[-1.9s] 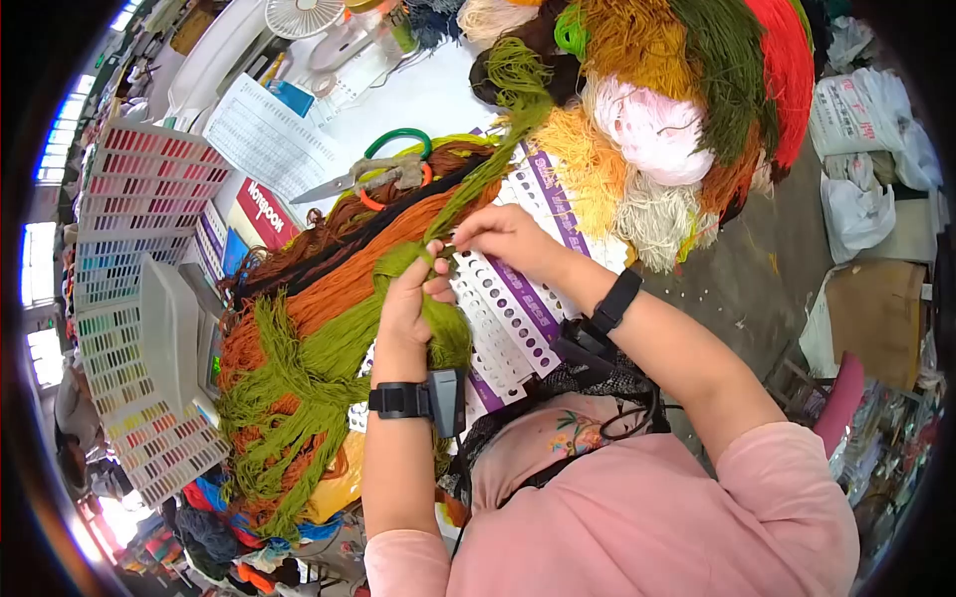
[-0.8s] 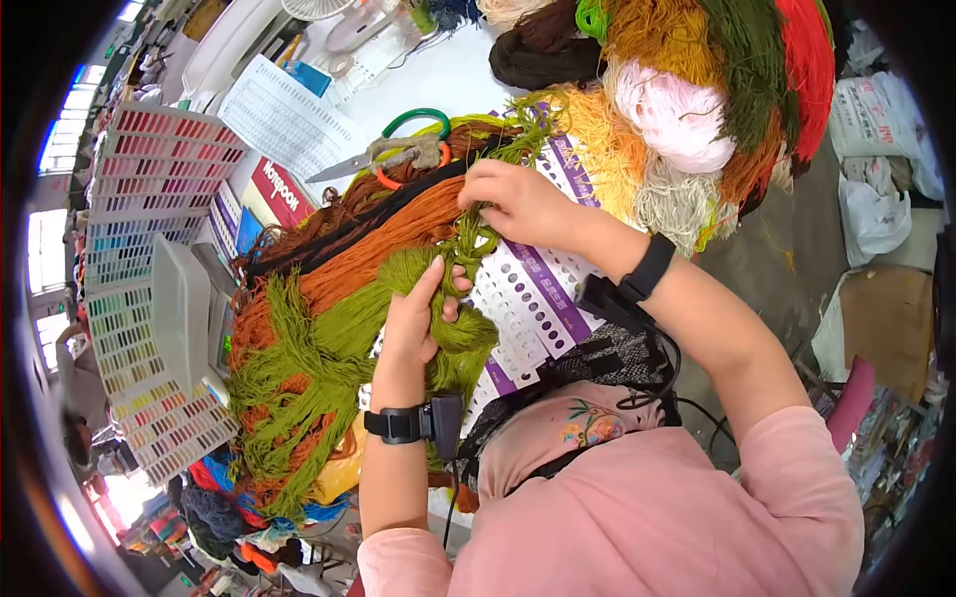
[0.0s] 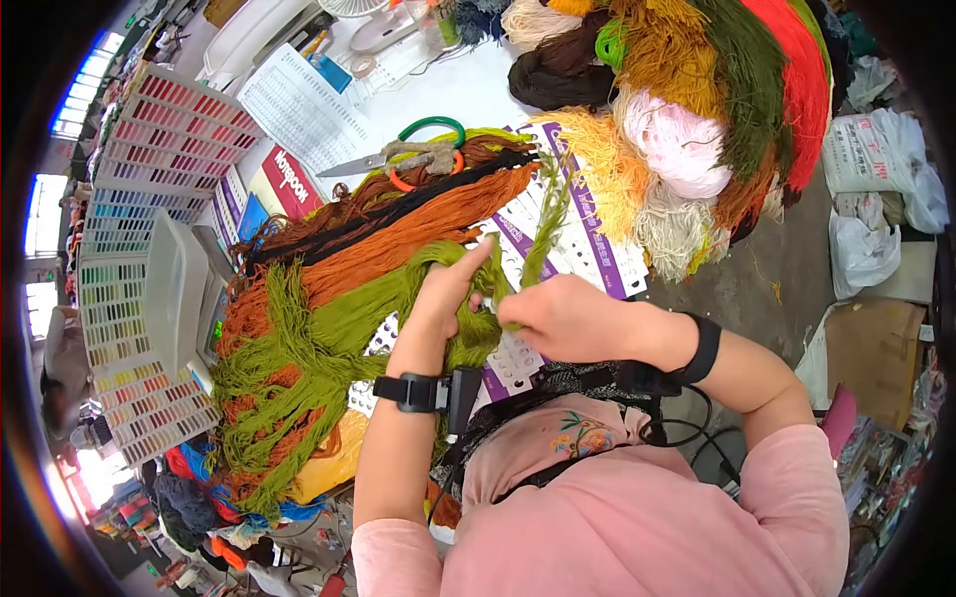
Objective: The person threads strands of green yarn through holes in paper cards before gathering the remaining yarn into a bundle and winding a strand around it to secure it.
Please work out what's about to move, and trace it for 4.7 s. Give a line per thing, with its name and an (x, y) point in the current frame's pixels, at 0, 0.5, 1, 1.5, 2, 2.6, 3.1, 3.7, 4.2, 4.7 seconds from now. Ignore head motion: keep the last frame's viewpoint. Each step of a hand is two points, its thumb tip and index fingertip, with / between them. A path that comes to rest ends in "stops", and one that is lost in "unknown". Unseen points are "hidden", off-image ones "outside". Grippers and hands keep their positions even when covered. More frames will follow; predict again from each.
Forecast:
olive green yarn bundle: (453, 284) (446, 278) (437, 285) (440, 279) (454, 279) (447, 255) (459, 245) (437, 271) (442, 267) (456, 246)
length of green yarn strands: (538, 254) (574, 178) (558, 173) (560, 176) (564, 177) (563, 178) (566, 177) (540, 186) (516, 183) (495, 159)
left hand: (484, 243)/(489, 262) (474, 250)/(481, 256) (452, 258)/(451, 257) (450, 267)/(455, 223) (481, 277)/(477, 222) (493, 246)/(492, 224) (501, 237)/(503, 238) (448, 233)/(461, 238) (462, 227)/(481, 231) (506, 251)/(501, 233)
right hand: (525, 330)/(516, 322) (667, 113)/(652, 102) (505, 239)/(501, 228) (508, 236)/(505, 222) (502, 237)/(502, 244) (508, 238)/(508, 246) (506, 240)/(498, 244) (500, 232)/(484, 228) (495, 226)/(475, 185) (492, 181)/(482, 183)

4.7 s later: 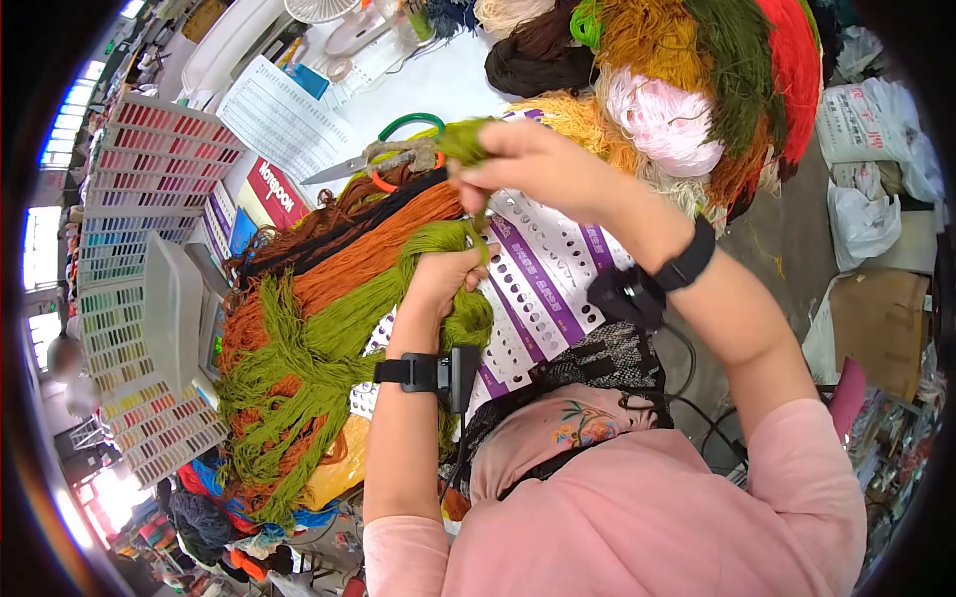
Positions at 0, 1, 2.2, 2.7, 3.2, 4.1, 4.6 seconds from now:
olive green yarn bundle: (442, 243) (439, 268) (407, 253) (224, 392) (389, 228) (355, 240) (409, 240)
length of green yarn strands: (468, 152) (475, 145) (455, 236) (337, 276) hidden hidden hidden
left hand: (493, 245)/(488, 227) (450, 225)/(460, 225) (436, 243)/(439, 242) (177, 358)/(183, 351) (434, 232)/(426, 233) (392, 233)/(386, 240) (452, 242)/(446, 243)
right hand: (465, 175)/(456, 178) (468, 233)/(466, 226) (475, 232)/(470, 217) (469, 250)/(464, 223) (471, 249)/(462, 216) (473, 248)/(466, 214) (471, 238)/(465, 214)

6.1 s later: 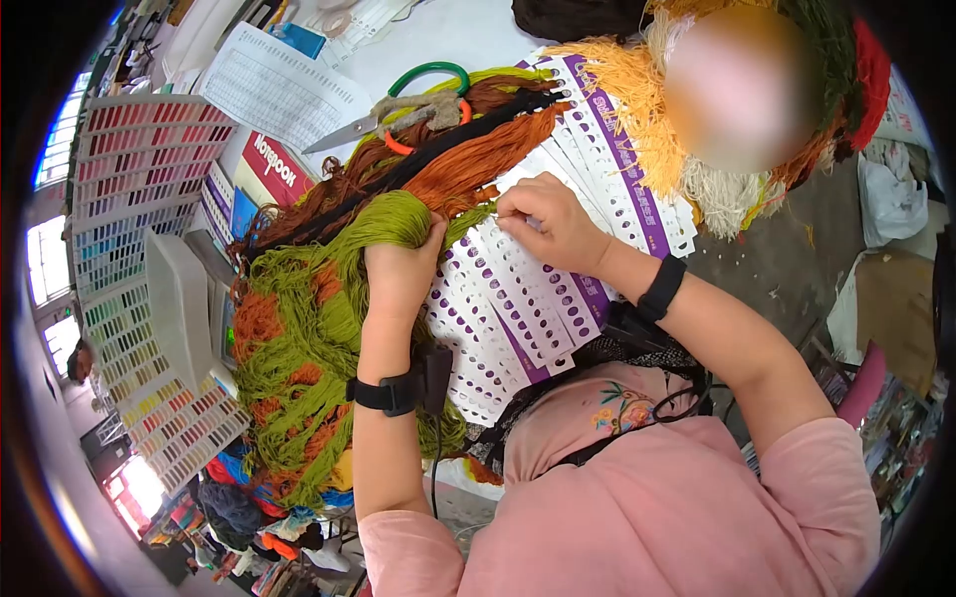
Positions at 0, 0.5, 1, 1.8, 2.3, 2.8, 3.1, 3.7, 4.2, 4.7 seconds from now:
olive green yarn bundle: (393, 221) (402, 227) (332, 249) (305, 555) (411, 508) (417, 508) (423, 512) (415, 506) (415, 509) (418, 502)
left hand: (442, 225)/(434, 221) (452, 233)/(445, 224) (374, 242)/(367, 242) (278, 559)/(284, 555) (399, 502)/(413, 465) (424, 498)/(436, 468) (415, 504)/(427, 467) (421, 494)/(429, 467) (402, 497)/(423, 470) (410, 489)/(427, 464)
right hand: (507, 221)/(513, 220) (508, 220)/(514, 217) (511, 224)/(503, 197) (506, 234)/(492, 210) (438, 494)/(443, 495) (453, 503)/(446, 500) (441, 470)/(443, 482) (445, 504)/(443, 503) (445, 489)/(439, 488) (446, 497)/(434, 489)

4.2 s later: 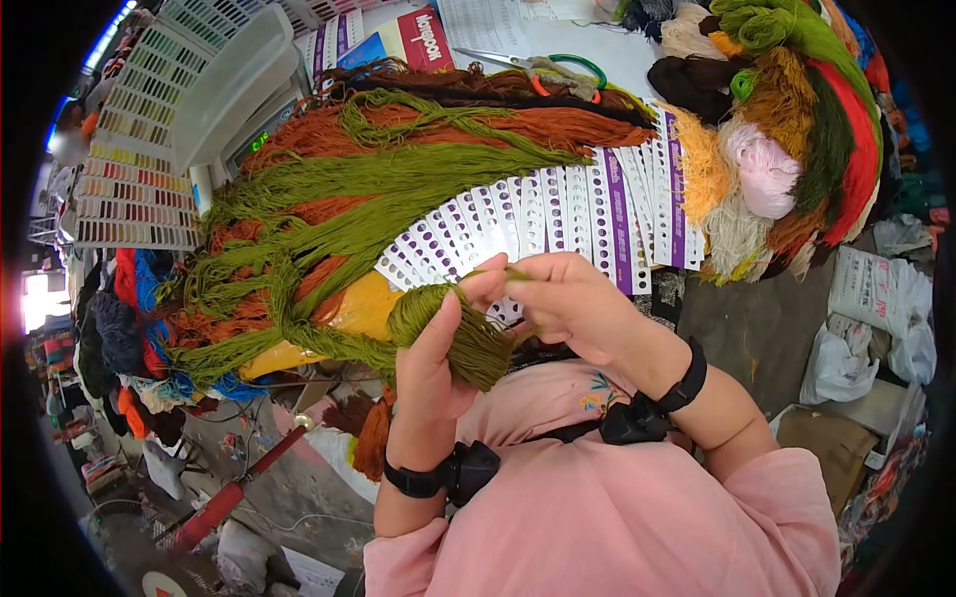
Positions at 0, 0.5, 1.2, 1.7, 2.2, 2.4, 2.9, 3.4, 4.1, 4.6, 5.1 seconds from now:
olive green yarn bundle: (444, 324) (447, 321) (440, 317) (444, 326) (442, 324) (441, 324) (441, 324) (452, 328) (441, 320) (349, 328) (279, 333)
length of green yarn strands: hidden hidden hidden hidden hidden hidden hidden hidden hidden (622, 206) (826, 183)
left hand: (444, 297)/(493, 271) (456, 294)/(492, 274) (452, 290)/(486, 271) (452, 299)/(494, 276) (461, 305)/(481, 280) (471, 303)/(477, 280) (449, 299)/(475, 284) (439, 295)/(482, 266) (435, 296)/(459, 299) (250, 315)/(251, 314) (208, 276)/(229, 251)
right hand: (512, 296)/(498, 299) (517, 299)/(494, 297) (506, 295)/(489, 298) (492, 322)/(476, 314) (510, 302)/(492, 291) (505, 300)/(489, 296) (515, 285)/(497, 282) (488, 300)/(476, 297) (509, 292)/(505, 298) (772, 179)/(745, 157) (901, 139)/(890, 127)

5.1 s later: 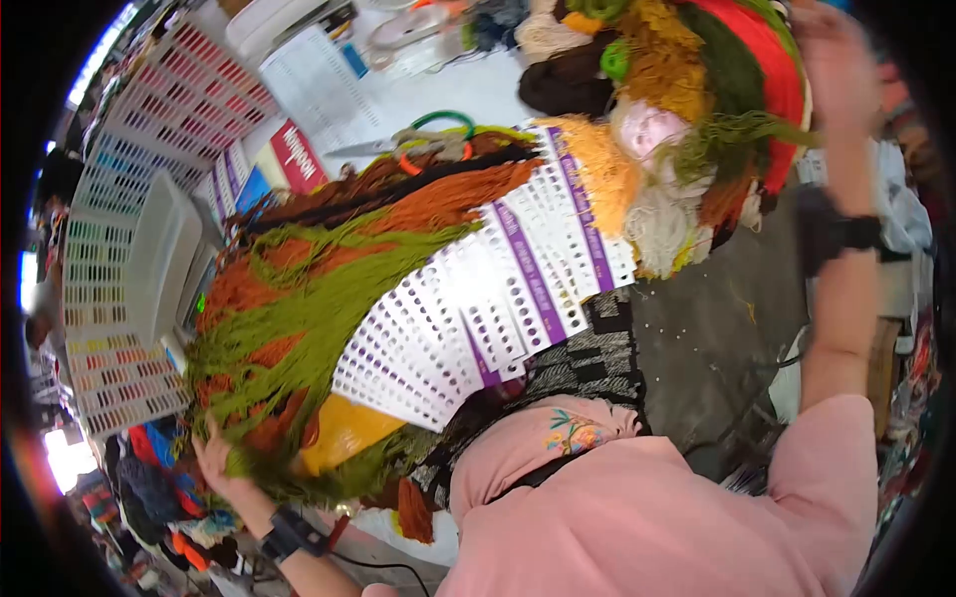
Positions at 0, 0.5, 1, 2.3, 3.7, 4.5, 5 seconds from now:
olive green yarn bundle: (276, 470) (468, 221) (455, 221) (430, 248) (373, 443) (374, 459) (367, 453)
length of green yarn strands: (739, 137) (603, 186) (591, 185) (559, 198) hidden hidden hidden
left hand: (205, 444)/(212, 420) (508, 206)/(512, 212) (498, 220)/(499, 225) (442, 220)/(443, 233) (356, 428)/(396, 385) (372, 439)/(395, 408) (363, 434)/(387, 407)
right hand: (815, 40)/(796, 32) (523, 193)/(531, 186) (515, 231)/(512, 201) (506, 229)/(505, 204) (419, 415)/(415, 420) (410, 438)/(400, 434) (410, 432)/(395, 432)

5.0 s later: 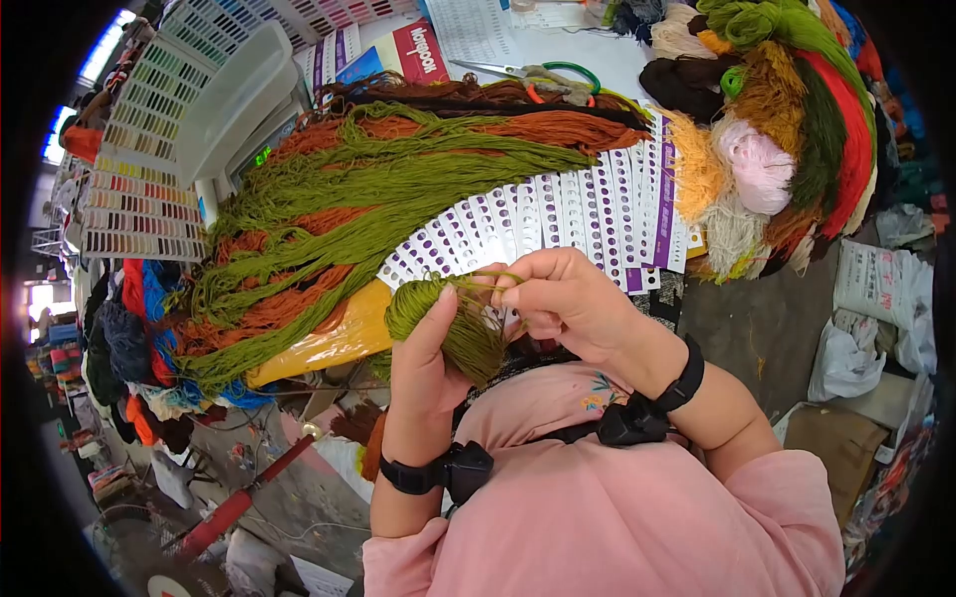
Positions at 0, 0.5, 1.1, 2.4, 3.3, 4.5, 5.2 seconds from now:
olive green yarn bundle: (441, 316) (435, 311) (444, 309) (446, 324) (435, 317) (462, 198) (586, 152)
length of green yarn strands: hidden hidden hidden hidden hidden (790, 191) (726, 197)
left hand: (449, 290)/(485, 271) (464, 289)/(482, 270) (467, 281)/(485, 274) (429, 291)/(481, 259) (437, 299)/(460, 290) (456, 132)/(468, 129) (617, 167)/(616, 169)
right hand: (513, 296)/(492, 295) (495, 306)/(488, 312) (493, 308)/(487, 308) (492, 289)/(477, 289) (506, 295)/(499, 302) (694, 127)/(692, 127) (637, 178)/(640, 156)

